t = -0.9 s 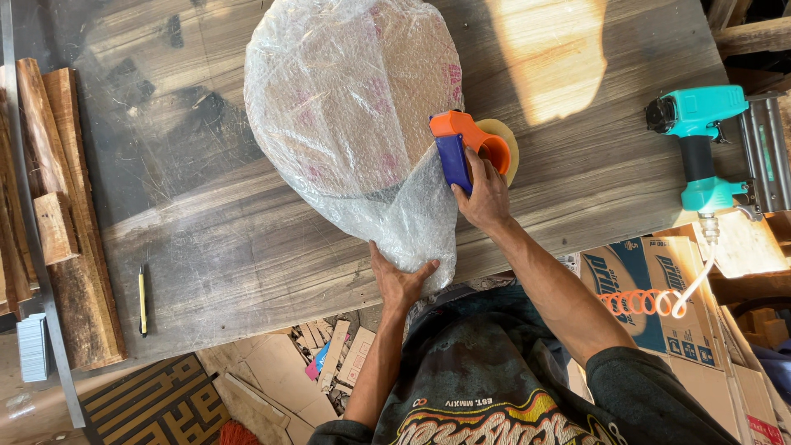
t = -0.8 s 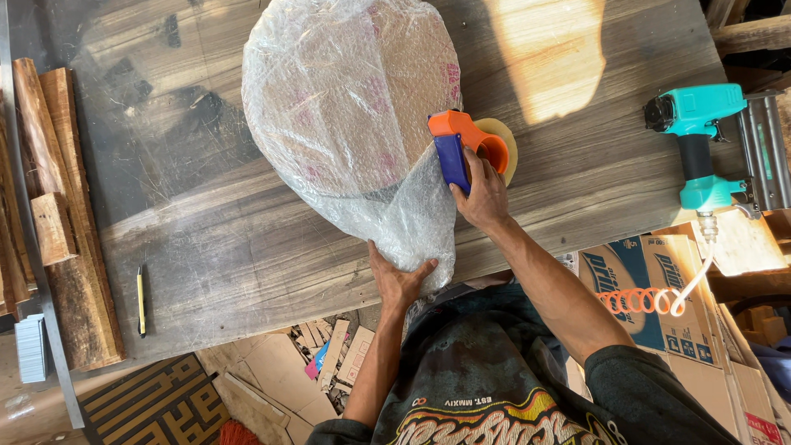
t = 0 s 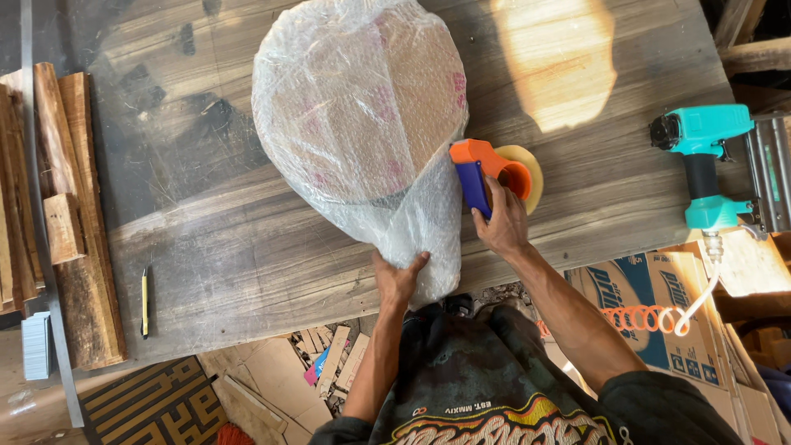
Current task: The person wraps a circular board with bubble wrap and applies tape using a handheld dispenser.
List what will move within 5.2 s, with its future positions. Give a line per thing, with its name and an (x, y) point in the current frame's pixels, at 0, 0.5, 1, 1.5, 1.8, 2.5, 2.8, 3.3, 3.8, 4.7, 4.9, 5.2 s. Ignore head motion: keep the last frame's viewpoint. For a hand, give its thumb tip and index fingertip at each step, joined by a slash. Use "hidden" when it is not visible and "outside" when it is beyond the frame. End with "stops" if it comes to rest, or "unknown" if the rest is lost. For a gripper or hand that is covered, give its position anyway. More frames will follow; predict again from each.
bubble-wrapped circular board: (361, 117) (359, 89) (364, 81) (354, 67) (354, 67) (354, 67) (354, 67) (354, 67) (352, 64) (226, 58) (139, 68) (48, 83)
orange and blue tape dispenser: (494, 176) (515, 180) (460, 149) (323, 193) (249, 247) (169, 265) (130, 279) stops
yellow utility knife: (145, 303) (145, 303) (145, 303) (145, 303) (145, 303) (145, 303) (132, 314) (137, 323) stops
left hand: (428, 253)/(380, 249) (413, 224)/(369, 221) (433, 254)/(368, 210) (376, 245)/(344, 230) (239, 276)/(250, 272) (130, 316)/(138, 316) (154, 305)/(141, 314) (294, 221)/(277, 212) (391, 179)/(358, 179) (197, 208)/(193, 179) (117, 209)/(135, 188) (38, 203)/(52, 195)
right hand: (472, 208)/(485, 174) (492, 212)/(507, 181) (450, 190)/(454, 158) (338, 228)/(314, 212) (266, 281)/(237, 265) (158, 305)/(145, 275) (138, 294)/(128, 274) (372, 144)/(401, 114) (389, 170)/(404, 161) (195, 167)/(219, 132) (90, 175)/(115, 136) (21, 187)/(22, 150)

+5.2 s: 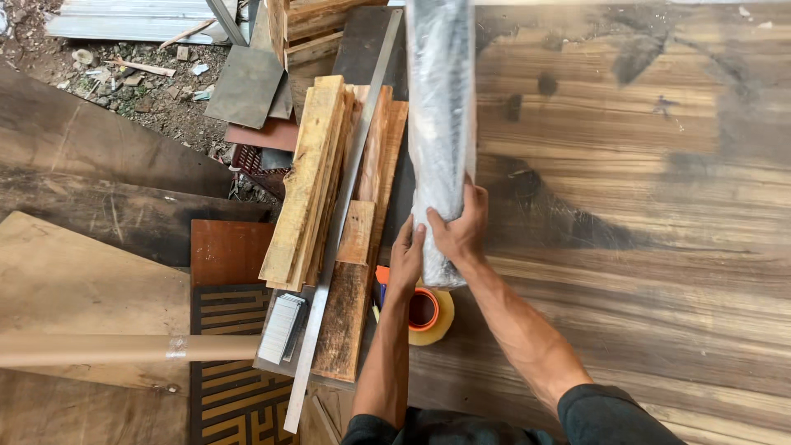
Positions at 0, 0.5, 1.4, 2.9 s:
bubble-wrapped circular board: (441, 117) (406, 91) (401, 89) (366, 94)
left hand: (423, 225)/(412, 214) (394, 211)/(392, 201) (395, 222)/(383, 202) (414, 253)/(408, 222)
right hand: (431, 210)/(461, 182) (398, 199)/(430, 172) (393, 205)/(433, 171) (397, 200)/(400, 188)

